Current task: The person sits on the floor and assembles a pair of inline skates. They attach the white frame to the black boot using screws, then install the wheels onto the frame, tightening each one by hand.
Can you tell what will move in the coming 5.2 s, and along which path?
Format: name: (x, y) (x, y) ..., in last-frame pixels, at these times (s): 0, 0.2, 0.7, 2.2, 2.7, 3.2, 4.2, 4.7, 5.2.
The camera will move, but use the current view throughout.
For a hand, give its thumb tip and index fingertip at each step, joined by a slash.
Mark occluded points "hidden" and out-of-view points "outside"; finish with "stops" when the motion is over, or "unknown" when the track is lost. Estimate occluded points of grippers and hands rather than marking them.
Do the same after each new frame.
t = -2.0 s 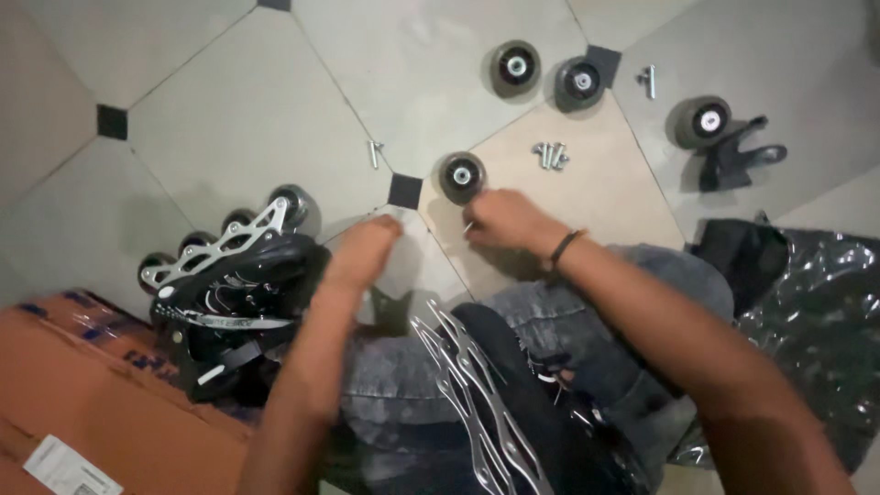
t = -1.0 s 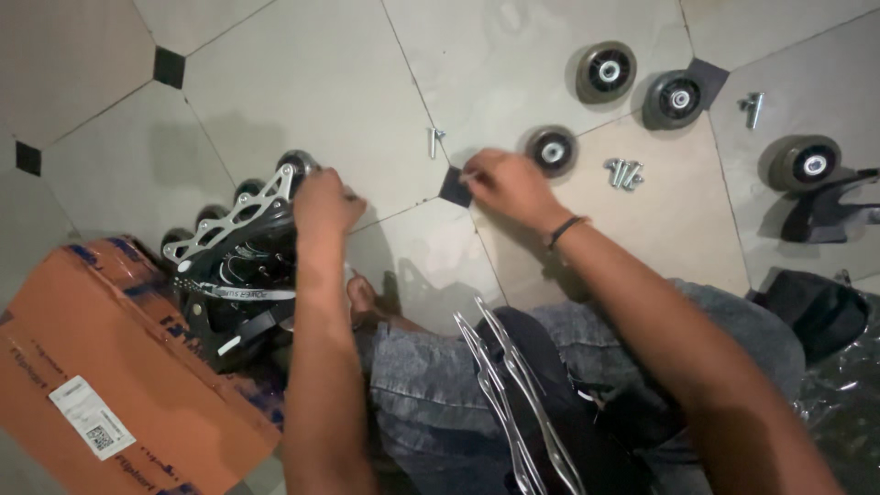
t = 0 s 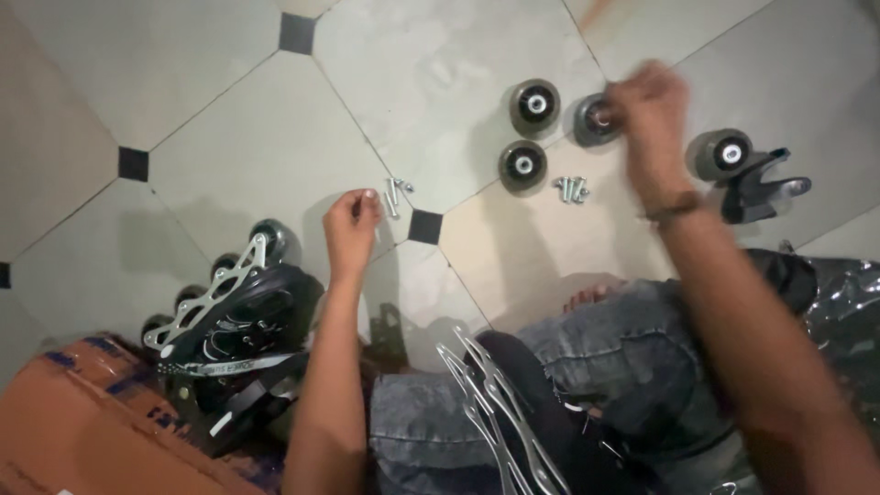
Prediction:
black skate boot: (536, 419) (536, 419) (536, 419) (536, 419) (536, 419) (536, 419) (536, 419) (575, 462) outside
white metal frame plate: (478, 426) (478, 426) (478, 426) (478, 426) (478, 426) (478, 426) (478, 426) (494, 439) (492, 448)
white metal frame plate: (509, 412) (509, 412) (509, 412) (509, 412) (509, 412) (509, 412) (509, 412) (530, 428) (521, 435)
metal Allen keys: hidden hidden hidden hidden hidden hidden (469, 157) (494, 171) (494, 171)
silver axle bolt: (673, 121) (673, 121) (673, 121) (429, 182) stops
silver axle bolt: (390, 205) (390, 205) hidden (410, 202) (405, 198) (406, 196) (413, 214) stops
left hand: (371, 195)/(371, 197) (387, 201)/(374, 177) (421, 207)/(416, 177) (412, 221)/(419, 178) (414, 218)/(412, 175) (405, 218)/(414, 176) (411, 229)/(394, 153) outside/(564, 477) outside
right hand: (608, 85)/(628, 99) (746, 83)/(769, 82) (687, 94)/(711, 99) (450, 175)/(440, 168) (461, 181)/(445, 163) (450, 188)/(430, 166) (474, 167)/(457, 141) (577, 464)/(544, 403) outside

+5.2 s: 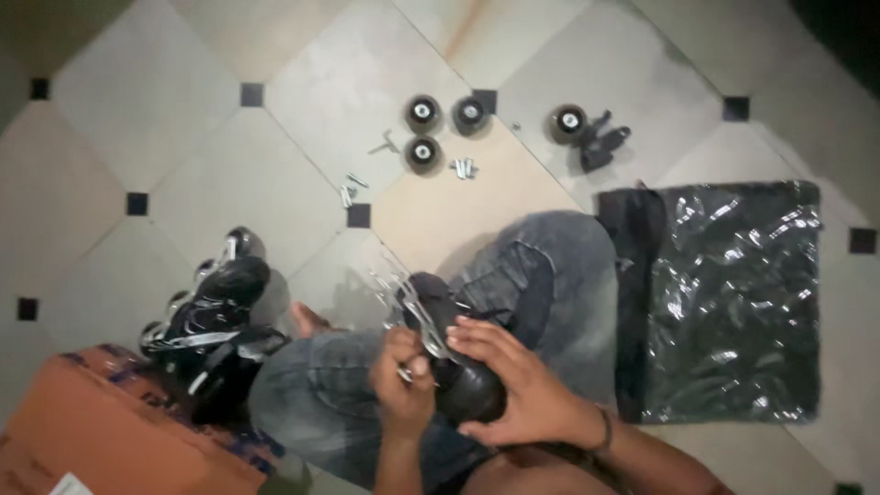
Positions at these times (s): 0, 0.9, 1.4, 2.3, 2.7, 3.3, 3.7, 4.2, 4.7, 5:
black skate boot: (461, 368) (500, 371) (576, 366) (574, 357) (545, 352) (504, 365) (473, 376) (473, 370) (496, 374) (507, 399)
white metal frame plate: (395, 323) (302, 254) (354, 234) (328, 246) (336, 233) stops
white metal frame plate: (424, 319) (501, 296) (587, 274) (583, 268) (541, 275) (459, 291) (355, 242) (363, 204) (441, 171) (446, 217)
left hand: (418, 357)/(412, 359) (176, 336)/(199, 338) (279, 258)/(287, 254) (404, 213)/(390, 206) (397, 179)/(393, 176) (539, 279)/(517, 272) (480, 233)/(460, 206) (376, 164)/(374, 151) (469, 159)/(477, 144) (485, 198)/(483, 192)
right hand: (465, 431)/(453, 344) (556, 433)/(597, 333) (638, 378)/(626, 298) (663, 354)/(642, 289) (657, 357)/(628, 282) (529, 346)/(556, 263) (502, 369)/(540, 256) (524, 353)/(524, 306) (551, 378)/(562, 324) (542, 365)/(541, 323)

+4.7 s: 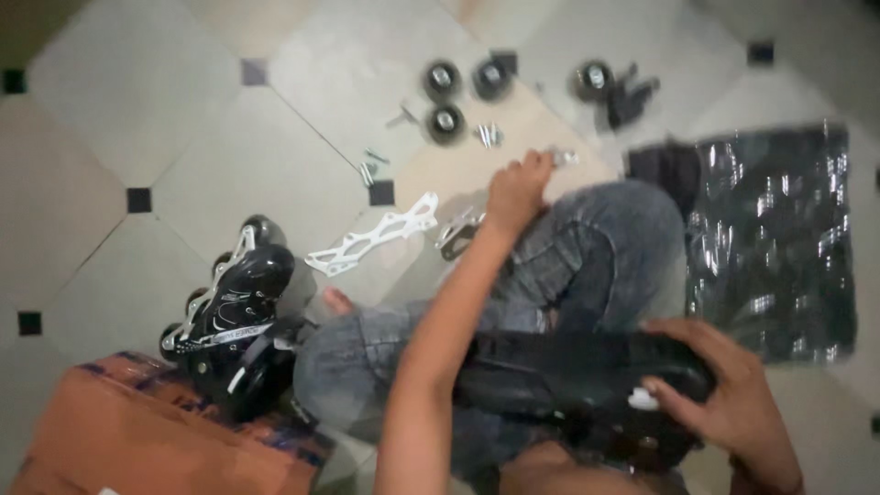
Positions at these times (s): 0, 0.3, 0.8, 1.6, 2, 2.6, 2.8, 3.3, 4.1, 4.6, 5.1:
black skate boot: (584, 392) (604, 416) (627, 412) (566, 407) (541, 426) (486, 420) (485, 409) (538, 360) (524, 387) (517, 429) outside
white metal frame plate: (502, 203) (498, 248) (508, 254) stops
left hand: (535, 191)/(543, 177) (544, 228)/(542, 222) (547, 205)/(528, 213) (414, 447)/(428, 412) (432, 415)/(406, 374) (425, 407)/(396, 380) (429, 412)/(401, 382) (517, 409)/(459, 332) (517, 372)/(463, 322) outside/(410, 396) outside
right hand: (652, 390)/(657, 337) (641, 377)/(634, 337) (673, 410)/(669, 347) (672, 418)/(651, 361) (631, 479)/(642, 423) (545, 468)/(521, 365) (542, 453)/(523, 362) (589, 381)/(570, 310) (594, 421)/(566, 359) (608, 441)/(567, 376) (570, 454)/(530, 386)

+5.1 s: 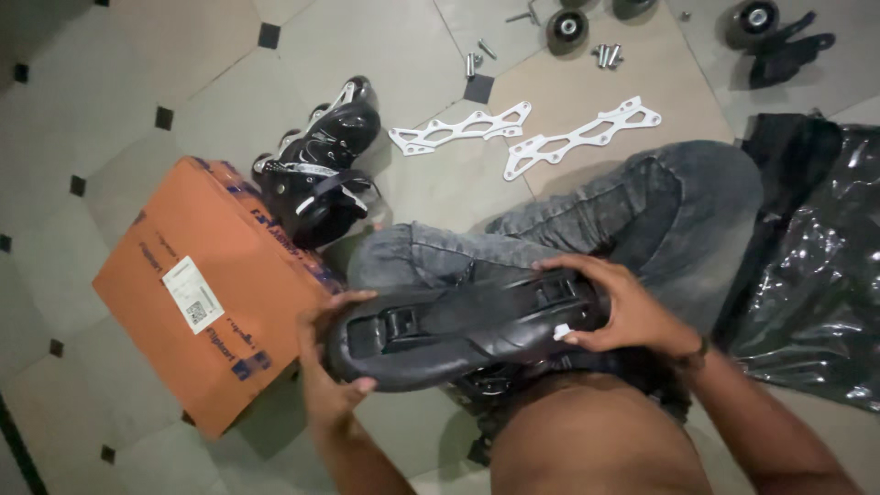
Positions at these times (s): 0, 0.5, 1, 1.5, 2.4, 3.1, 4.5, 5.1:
black skate boot: (461, 334) (459, 338) (451, 340) (458, 330) (451, 351) (463, 348) (480, 324) (487, 320)
left hand: (379, 379)/(341, 296) (372, 328)/(370, 292) (365, 318)/(358, 299) (350, 328)/(373, 283) (385, 415)/(354, 304) (402, 408)/(368, 290) (460, 375)/(411, 254) (453, 381)/(414, 254)
right hand: (570, 336)/(550, 263) (548, 330)/(529, 272) (542, 334)/(525, 275) (534, 336)/(524, 273) (540, 348)/(522, 286) (549, 355)/(519, 288) (557, 318)/(533, 259) (565, 326)/(533, 257)

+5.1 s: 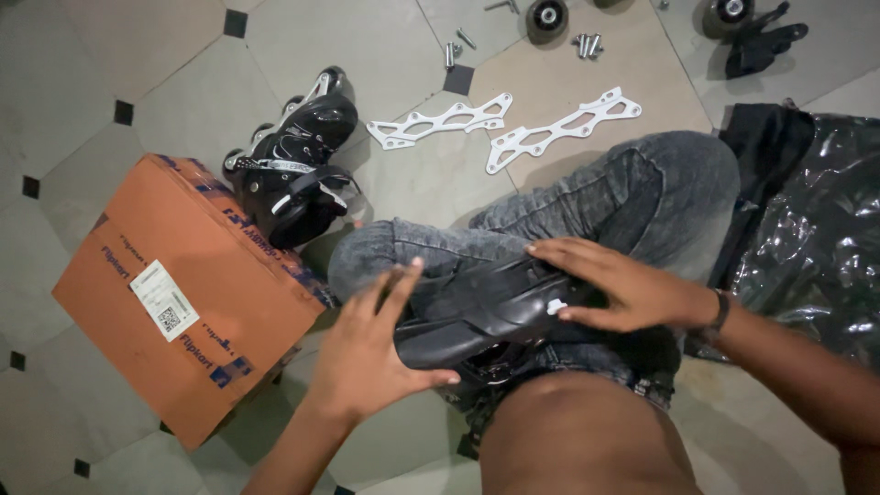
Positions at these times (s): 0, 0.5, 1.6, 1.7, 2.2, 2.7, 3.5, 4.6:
black skate boot: (488, 319) (487, 315) (477, 319) (449, 307) (626, 111) outside outside outside
black inline skate with wheels: (294, 161) (294, 161) (294, 161) (294, 161) (294, 161) (287, 162) (277, 164) (288, 224)
white metal frame plate: (564, 131) (564, 131) (564, 131) (564, 131) (564, 131) (564, 131) (564, 131) (585, 141)
left hand: (455, 383)/(409, 254) (466, 377)/(422, 254) (385, 403)/(316, 301) (376, 377)/(314, 293) (365, 299)/(329, 252) unknown
right hand: (566, 320)/(532, 250) (564, 301)/(529, 253) (574, 329)/(562, 209) (534, 296)/(534, 208) (699, 188)/(659, 172) outside (548, 219)/(545, 189) (520, 218)/(526, 162)

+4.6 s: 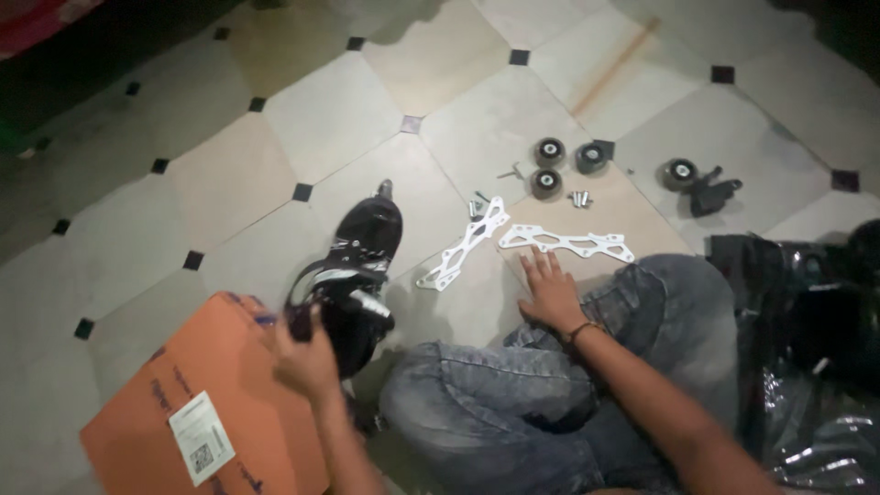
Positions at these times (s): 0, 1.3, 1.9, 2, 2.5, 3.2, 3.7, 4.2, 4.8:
black inline skate with wheels: (348, 282) (527, 327) (519, 299) (514, 291) (502, 274) (554, 389) (538, 404) (543, 395) (585, 368)
metal Allen keys: (512, 172) (512, 172) (512, 172) (512, 172) (496, 165) (506, 278) (513, 299) (524, 279) (652, 306)
left hand: (317, 306)/(288, 314) (525, 368)/(533, 341) (393, 321)/(467, 340) (393, 315)/(466, 340) (399, 292)/(458, 304) (417, 370)/(464, 305) (440, 412)/(453, 384) (532, 420)/(468, 409) (521, 346)/(500, 280)
right hand: (522, 306)/(523, 258) (496, 300)/(497, 277) (495, 227)/(493, 209) (497, 184)/(499, 161) (502, 154)/(506, 147) (515, 284)/(511, 287) (524, 315)/(526, 308) (538, 297)/(538, 288) (680, 319)/(679, 305)

